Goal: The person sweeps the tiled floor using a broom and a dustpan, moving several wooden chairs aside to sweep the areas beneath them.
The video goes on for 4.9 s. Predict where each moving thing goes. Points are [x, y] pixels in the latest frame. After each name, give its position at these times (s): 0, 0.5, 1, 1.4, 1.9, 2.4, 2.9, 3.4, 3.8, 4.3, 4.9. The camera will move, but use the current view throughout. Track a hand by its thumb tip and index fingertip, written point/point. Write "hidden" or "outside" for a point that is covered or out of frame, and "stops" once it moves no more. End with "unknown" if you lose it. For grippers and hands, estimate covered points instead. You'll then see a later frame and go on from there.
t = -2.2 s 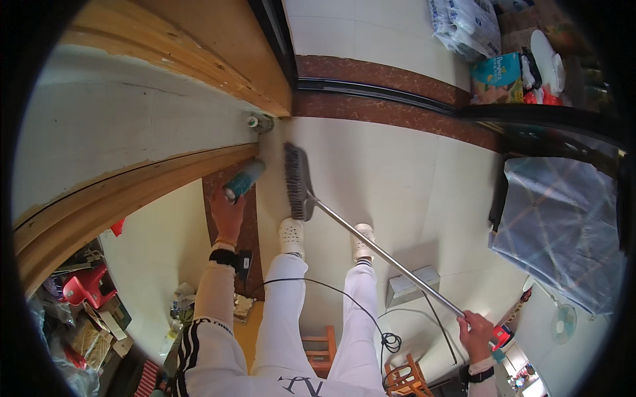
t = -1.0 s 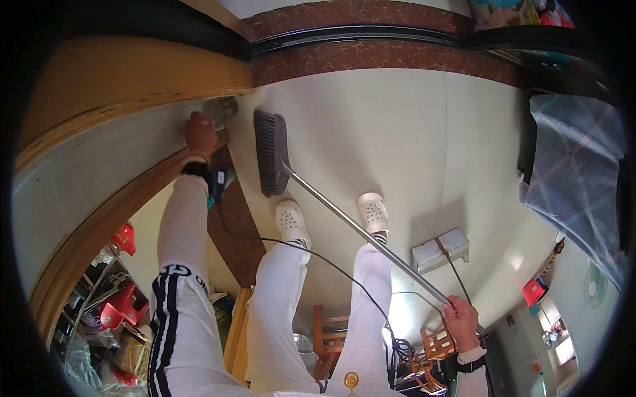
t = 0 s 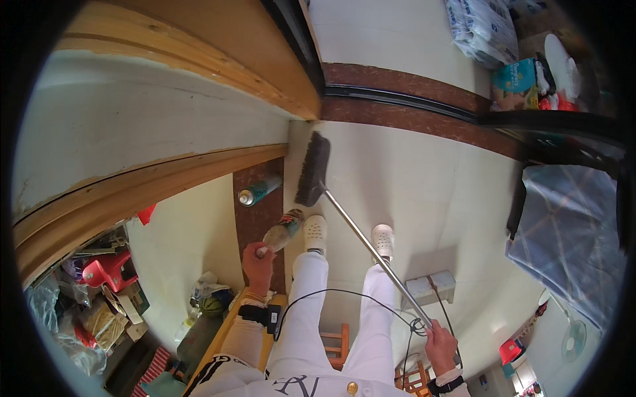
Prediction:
grey broom with metal handle: [358, 231] [375, 232] [357, 212] [395, 240] [383, 241] [363, 210] [404, 249] [385, 249] [385, 204] [424, 281] [370, 304]
teal spray can: [259, 190] [259, 190] [259, 190] [259, 190] [254, 189] [247, 188] [290, 172] [284, 142] stops
clear glass bottle: [281, 232] [287, 231] [285, 224] [290, 165] [289, 126] stops
left hand: [269, 248]/[263, 246] [273, 246]/[268, 243] [272, 239]/[267, 234] [275, 172]/[273, 168] [283, 130]/[273, 123] [241, 200]/[223, 187] [284, 185]/[274, 170] [287, 142]/[265, 130] [275, 185]/[266, 167] [241, 246]/[235, 233] [249, 266]/[252, 257]
right hand: [428, 328]/[432, 321] [418, 329]/[422, 324] [418, 297]/[421, 291] [431, 340]/[436, 333] [427, 353]/[430, 348] [411, 314]/[414, 308] [414, 365]/[416, 363] [407, 364]/[411, 362] [414, 288]/[416, 282] [413, 360]/[415, 357] [381, 356]/[382, 354]

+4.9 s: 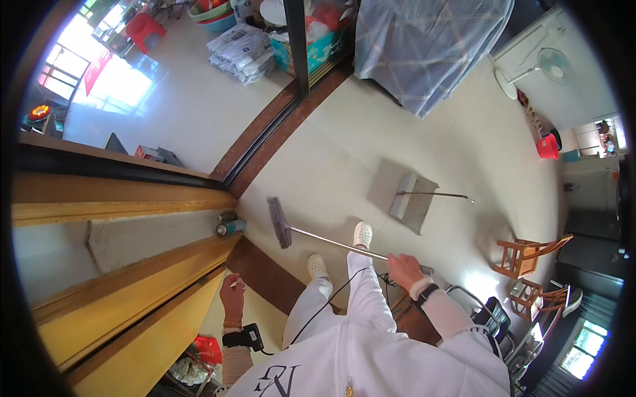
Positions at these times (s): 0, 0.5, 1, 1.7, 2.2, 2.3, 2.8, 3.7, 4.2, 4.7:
grey broom with metal handle: [333, 242] [397, 210] [415, 202] [429, 179] [433, 166] [416, 162] [340, 132] [426, 134] [458, 153] [400, 139]
left hand: [240, 280]/[239, 276] [257, 271]/[257, 268] [302, 224]/[301, 222] [262, 171]/[261, 168] [254, 161]/[255, 160] [258, 155]/[258, 155] [253, 157]/[252, 159] [306, 134]/[304, 135] [309, 138]/[308, 138] [457, 45]/[475, 47]
right hand: [392, 263]/[393, 261] [442, 230]/[443, 229] [452, 247]/[453, 239] [456, 212]/[455, 214] [457, 207]/[456, 210] [445, 210]/[444, 211] [374, 153]/[376, 154] [453, 176]/[451, 178] [458, 199]/[460, 200] [400, 179]/[398, 179]

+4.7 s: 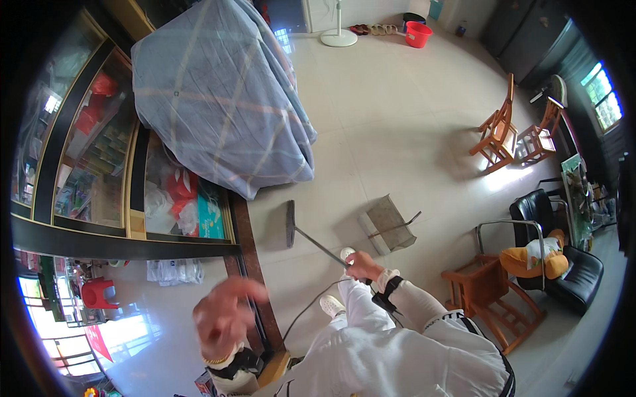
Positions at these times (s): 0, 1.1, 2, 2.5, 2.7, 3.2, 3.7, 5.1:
grey broom with metal handle: [318, 245] [346, 195] [371, 329] [359, 363] [366, 367] [356, 393] [385, 327] [407, 255]
left hand: [248, 320]/[254, 317] [152, 229]/[140, 269] [359, 245]/[364, 242] [366, 271]/[369, 267] [377, 247]/[379, 245] [370, 230]/[370, 230] [385, 211]/[381, 201] [317, 194]/[314, 200]
right hand: [349, 272]/[348, 270] [356, 248]/[357, 249] [344, 366]/[344, 371] [333, 374]/[337, 374] [330, 378]/[327, 380] outside [355, 328]/[359, 329] [377, 271]/[383, 271]

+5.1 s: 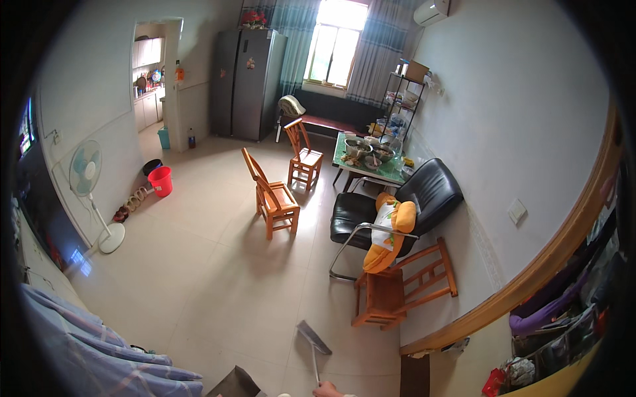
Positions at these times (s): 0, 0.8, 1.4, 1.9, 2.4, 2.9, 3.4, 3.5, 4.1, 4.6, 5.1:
grey broom with metal handle: [315, 361] [338, 376] [322, 378] [309, 379] [296, 379] [261, 349] [368, 351] [390, 352] [383, 348] [317, 301] [286, 298]
left hand: [219, 394]/outside outside [236, 393]/[243, 396] [219, 389]/[225, 391] [197, 390]/[203, 390] [192, 394]/[194, 393] [231, 379]/[231, 379] [248, 371]/[248, 371] [282, 350]/[280, 351] [304, 308]/[308, 313] [279, 310]/[278, 307]
right hand: [315, 392]/[318, 385] [364, 396]/[362, 396] outside outside [271, 384]/[270, 384] [258, 367]/[261, 368] [387, 381]/[386, 379] [398, 378]/[397, 377] [362, 364]/[366, 363] [305, 312]/[305, 313] [377, 295]/[378, 292]

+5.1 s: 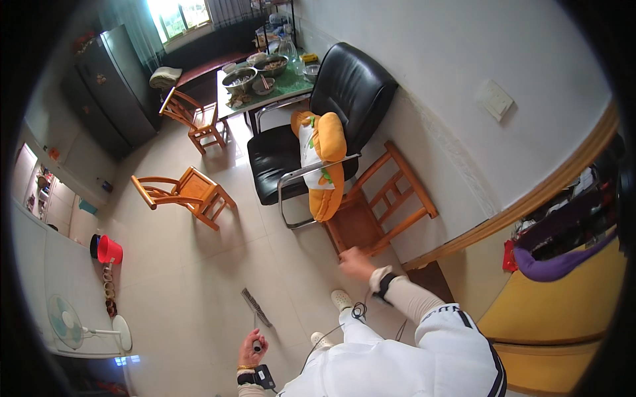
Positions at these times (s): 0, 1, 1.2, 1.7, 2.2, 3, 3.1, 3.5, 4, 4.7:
grey broom with metal handle: [255, 321] [265, 304] [265, 308] [267, 310] [268, 309] [282, 301] [281, 302] [270, 311] [278, 314] [372, 274]
wooden chair: [372, 210] [372, 210] [366, 217] [383, 242] [391, 274] [392, 276] [393, 275] [390, 283] [419, 337] [410, 332]
left hand: [256, 338]/[255, 332] [256, 326]/[256, 323] [256, 329]/[256, 327] [259, 330]/[260, 327] [259, 341]/[260, 335] [282, 337]/[280, 335] [282, 339]/[280, 337] [267, 337]/[266, 332] [266, 341]/[268, 336] [371, 301]/[371, 298]
right hand: [341, 266]/[341, 259] [427, 219]/[423, 222] [420, 218]/[421, 223] [428, 262]/[433, 267] [430, 324]/[434, 318] [436, 326]/[441, 316] [433, 316]/[440, 305] [426, 330]/[427, 315] [467, 373]/[470, 365] [369, 311]/[361, 320]

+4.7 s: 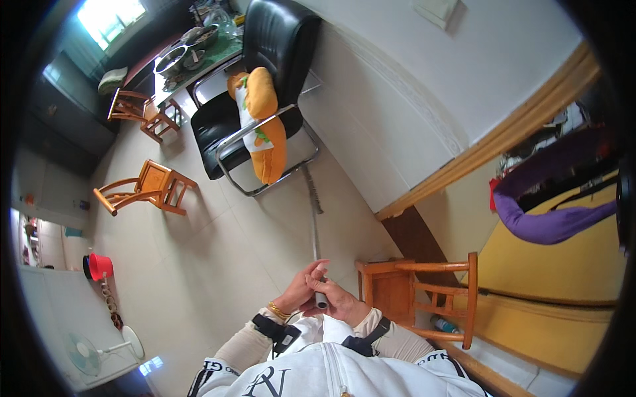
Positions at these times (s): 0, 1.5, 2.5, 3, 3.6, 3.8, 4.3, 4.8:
grey broom with metal handle: [315, 236] [347, 225] [271, 251] [223, 281] [305, 182] [309, 161] [302, 177] [297, 224]
left hand: [317, 268]/[322, 263] [237, 334]/[241, 331] [234, 368]/[237, 364] [230, 366]/[232, 363] [240, 331]/[243, 329] [237, 322]/[240, 320] [245, 308]/[248, 306] [262, 352]/[264, 349]
right hand: [314, 281]/[308, 291] [354, 260]/[355, 261] [285, 275]/[286, 276] [258, 298]/[262, 300] [340, 213]/[342, 215] [326, 201]/[327, 204] [331, 212]/[336, 213] [309, 268]/[311, 266]

